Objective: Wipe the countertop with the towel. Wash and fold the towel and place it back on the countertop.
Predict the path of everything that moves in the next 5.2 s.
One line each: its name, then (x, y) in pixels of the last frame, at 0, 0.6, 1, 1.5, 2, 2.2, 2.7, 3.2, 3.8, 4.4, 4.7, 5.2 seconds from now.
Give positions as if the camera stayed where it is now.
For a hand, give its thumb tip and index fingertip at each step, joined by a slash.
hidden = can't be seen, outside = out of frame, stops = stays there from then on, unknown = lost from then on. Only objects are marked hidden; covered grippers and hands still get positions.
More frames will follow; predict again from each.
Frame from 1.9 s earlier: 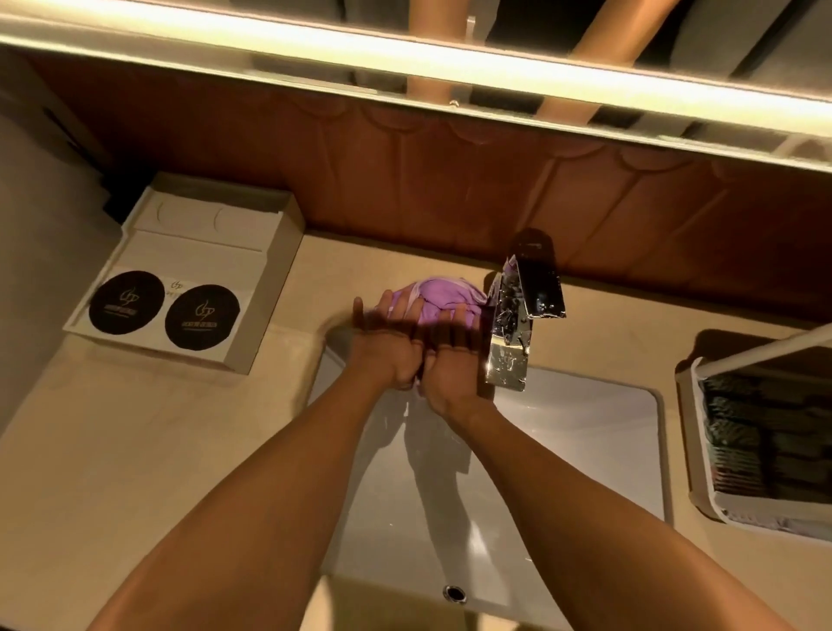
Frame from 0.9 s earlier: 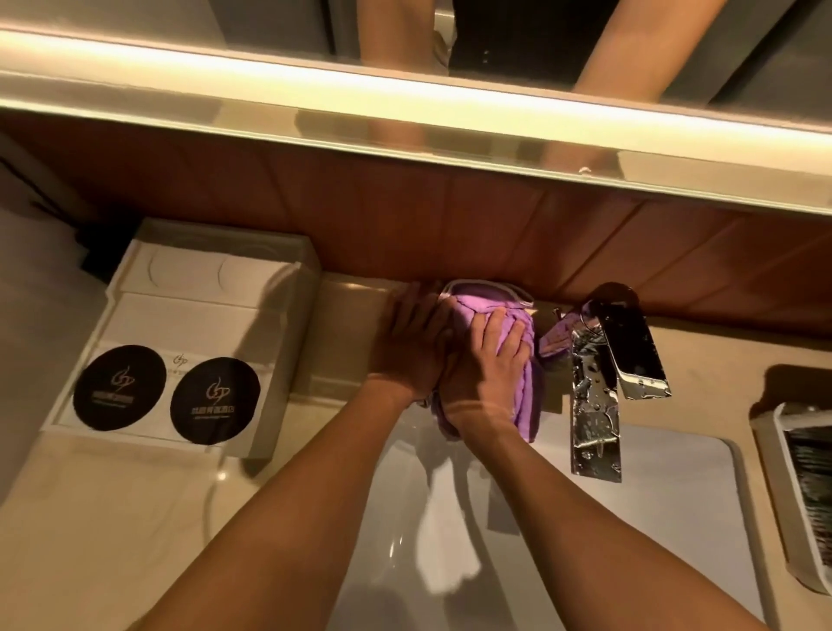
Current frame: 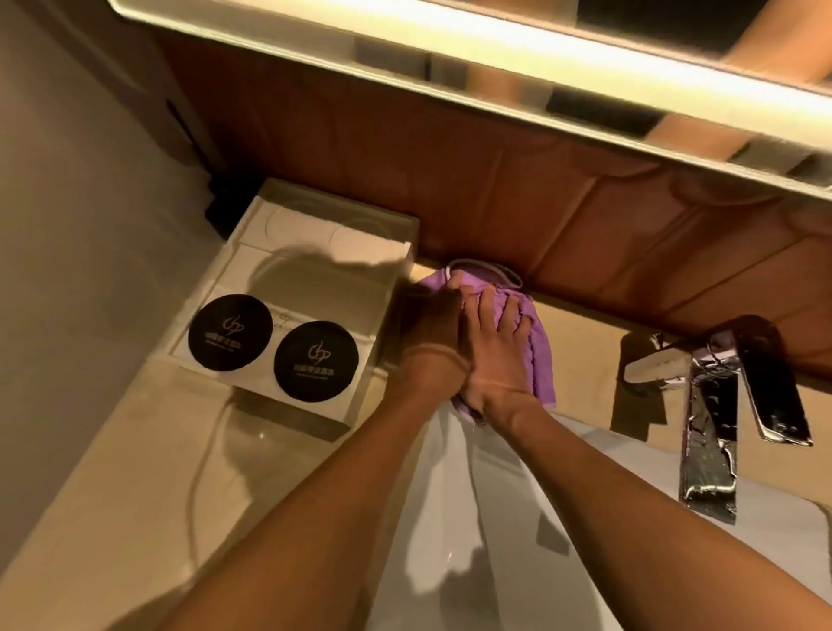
purple towel: (490, 328) (457, 343) (420, 408) (386, 539) (425, 630) outside outside outside outside outside outside outside
left hand: (456, 335)/(446, 311) (448, 340)/(442, 332) (424, 437)/(416, 389) (387, 572)/(390, 517) outside/(431, 612) outside outside outside outside/(782, 612) outside outside outside
right hand: (454, 366)/(474, 290) (435, 386)/(446, 320) (407, 457)/(423, 391) (387, 570)/(394, 516) outside/(435, 620) outside outside outside outside outside unknown

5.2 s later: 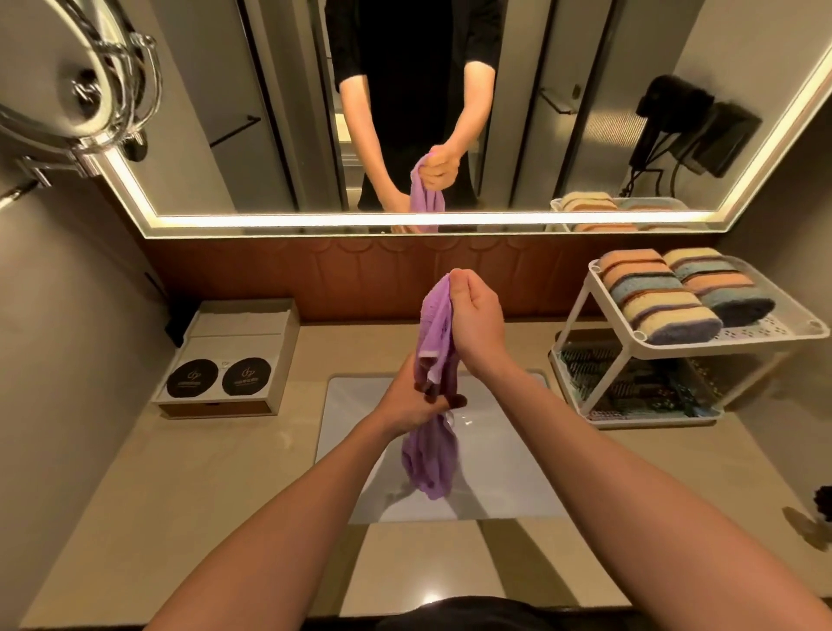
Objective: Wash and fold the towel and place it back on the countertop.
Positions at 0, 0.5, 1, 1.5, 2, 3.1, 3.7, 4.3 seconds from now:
purple towel: (434, 380) (434, 378) (408, 404) (448, 381) (428, 362) (423, 376) (430, 368) (419, 377)
left hand: (467, 402)/(446, 349) (423, 394)/(410, 371) (431, 369)/(449, 322) (440, 334)/(436, 320) (452, 370)/(433, 322) (438, 361)/(419, 315) (439, 330)/(442, 337) (441, 397)/(440, 396)
right hand: (456, 273)/(441, 299) (516, 292)/(497, 300) (436, 389)/(429, 335) (453, 347)/(452, 325) (445, 328)/(442, 294) (435, 362)/(413, 350) (424, 351)/(417, 334) (456, 391)/(445, 317)

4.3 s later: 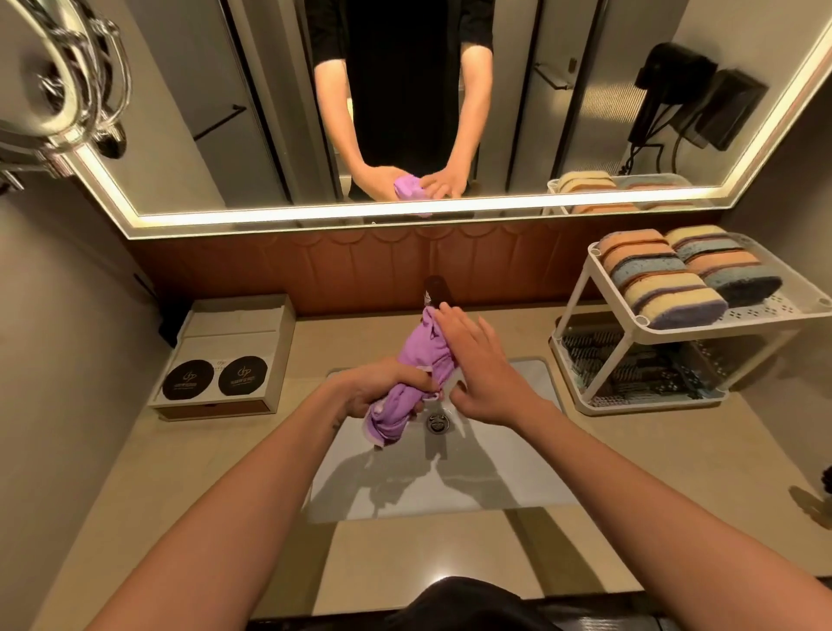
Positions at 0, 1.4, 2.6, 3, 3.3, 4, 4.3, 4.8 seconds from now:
purple towel: (415, 372) (432, 385) (429, 385) (422, 385) (421, 382) (422, 381) (435, 381) (444, 360)
left hand: (438, 392)/(438, 391) (424, 405)/(431, 369) (413, 392)/(421, 368) (410, 389)/(416, 361) (405, 377)/(413, 361) (443, 400)/(427, 372) (445, 372)/(449, 361) (402, 354)/(394, 353)
right hand: (454, 385)/(440, 310) (442, 403)/(442, 377) (430, 387)/(436, 373) (428, 403)/(428, 396) (425, 407)/(431, 402) (428, 385)/(453, 349) (449, 352)/(441, 351) (465, 334)/(457, 347)

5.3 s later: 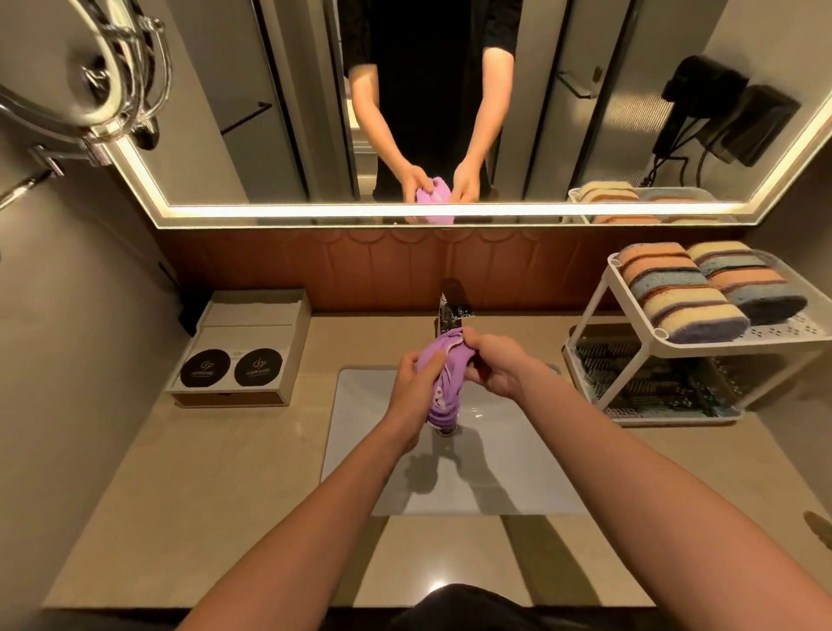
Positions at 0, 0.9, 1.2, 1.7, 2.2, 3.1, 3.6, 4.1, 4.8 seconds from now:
purple towel: (446, 377) (441, 402) (461, 404) (450, 396) (478, 395) (469, 385) (446, 388) (448, 391) (446, 379)
left hand: (443, 355)/(437, 361) (423, 332)/(421, 300) (445, 341)/(455, 348) (412, 343)/(419, 342) (429, 381)/(423, 382) (407, 364)/(419, 362) (373, 330)/(365, 316) (375, 349)/(373, 325) (348, 312)/(355, 319)
right hand: (460, 337)/(453, 346) (441, 342)/(441, 380) (467, 333)/(443, 343) (503, 332)/(482, 349) (486, 331)/(480, 346) (522, 311)/(495, 331) (527, 341)/(528, 357) (533, 327)/(531, 344) (539, 333)/(526, 341)

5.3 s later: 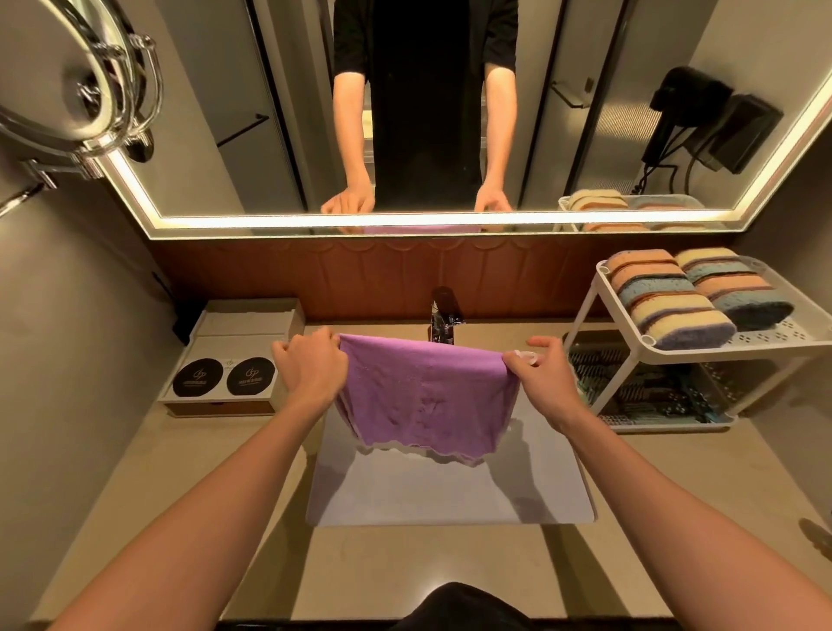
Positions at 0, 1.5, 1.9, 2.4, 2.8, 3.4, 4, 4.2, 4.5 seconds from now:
purple towel: (426, 396) (463, 417) (448, 400) (429, 402) (445, 407) (458, 394) (437, 385) (435, 398) (432, 400)
left hand: (330, 330)/(336, 342) (433, 385)/(418, 374) (394, 358)/(402, 347) (385, 332)/(398, 314) (378, 329)/(383, 308) (446, 395)/(441, 370) (451, 386)/(439, 362) (440, 354)/(433, 350) (418, 352)/(418, 355)
right hand: (506, 354)/(523, 346) (478, 352)/(467, 349) (487, 350)/(476, 349) (471, 362)/(450, 355) (428, 352)/(425, 351) (449, 316)/(435, 316) (473, 296)/(458, 313) (496, 321)/(459, 351) (458, 361)/(456, 363)

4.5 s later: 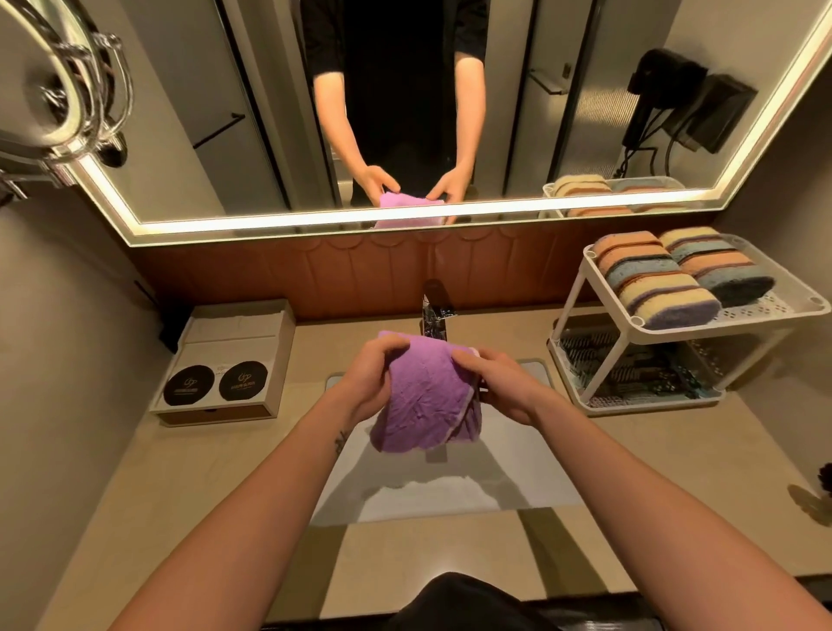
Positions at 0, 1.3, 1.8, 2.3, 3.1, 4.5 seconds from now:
purple towel: (428, 393) (428, 391) (415, 402) (413, 402) (435, 378) (715, 481)
left hand: (412, 346)/(412, 349) (383, 355)/(394, 354) (385, 356)/(372, 340) (428, 376)/(432, 385) (399, 374)/(400, 369) (679, 443)/(667, 433)
right hand: (452, 353)/(450, 355) (461, 356)/(456, 350) (433, 380)/(439, 376) (413, 370)/(403, 387) (450, 351)/(451, 350) (752, 462)/(756, 442)

